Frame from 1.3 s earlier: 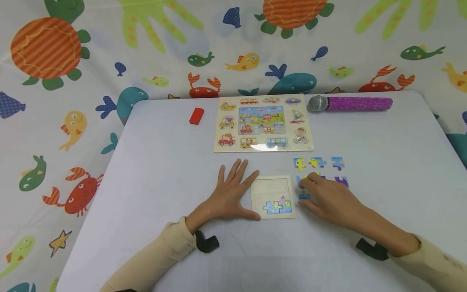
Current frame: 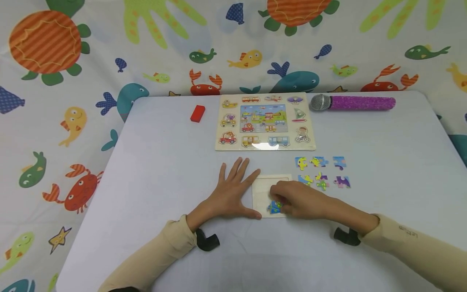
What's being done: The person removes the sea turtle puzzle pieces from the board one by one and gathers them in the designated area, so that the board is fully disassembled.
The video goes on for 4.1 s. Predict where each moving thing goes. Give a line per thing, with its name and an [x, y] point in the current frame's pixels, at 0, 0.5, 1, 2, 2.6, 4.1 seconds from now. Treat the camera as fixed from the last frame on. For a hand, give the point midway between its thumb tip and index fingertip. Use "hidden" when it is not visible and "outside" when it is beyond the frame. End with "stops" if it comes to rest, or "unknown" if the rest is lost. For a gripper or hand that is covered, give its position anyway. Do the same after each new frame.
blue and green puzzle piece: [275, 208] [284, 197] [327, 202] [325, 201] hidden [326, 202]
right hand: [274, 208] [289, 197] [327, 199] [322, 205] [284, 204] unknown

